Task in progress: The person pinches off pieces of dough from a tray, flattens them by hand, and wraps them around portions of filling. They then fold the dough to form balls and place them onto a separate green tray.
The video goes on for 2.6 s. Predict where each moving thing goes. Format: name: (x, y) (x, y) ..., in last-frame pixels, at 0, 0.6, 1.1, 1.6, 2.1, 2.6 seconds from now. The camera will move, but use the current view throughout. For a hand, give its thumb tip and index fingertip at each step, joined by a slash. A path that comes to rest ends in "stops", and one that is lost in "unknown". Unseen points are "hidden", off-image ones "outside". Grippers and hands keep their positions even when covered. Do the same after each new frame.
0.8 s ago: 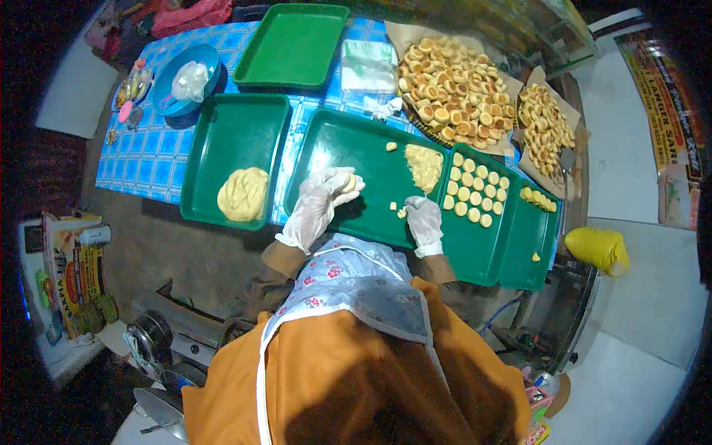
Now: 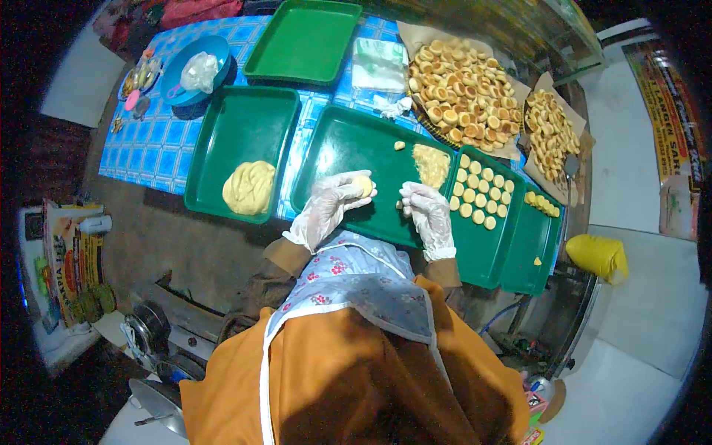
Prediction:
small lump of yellow filling: (408, 211) (408, 211) (408, 211) (408, 211) (408, 212) (389, 187)
right hand: (414, 193)/(409, 186) (399, 189)/(400, 188) (389, 191)/(389, 180) (426, 207)/(427, 200) (414, 210)/(413, 205) (400, 191)/(401, 190)

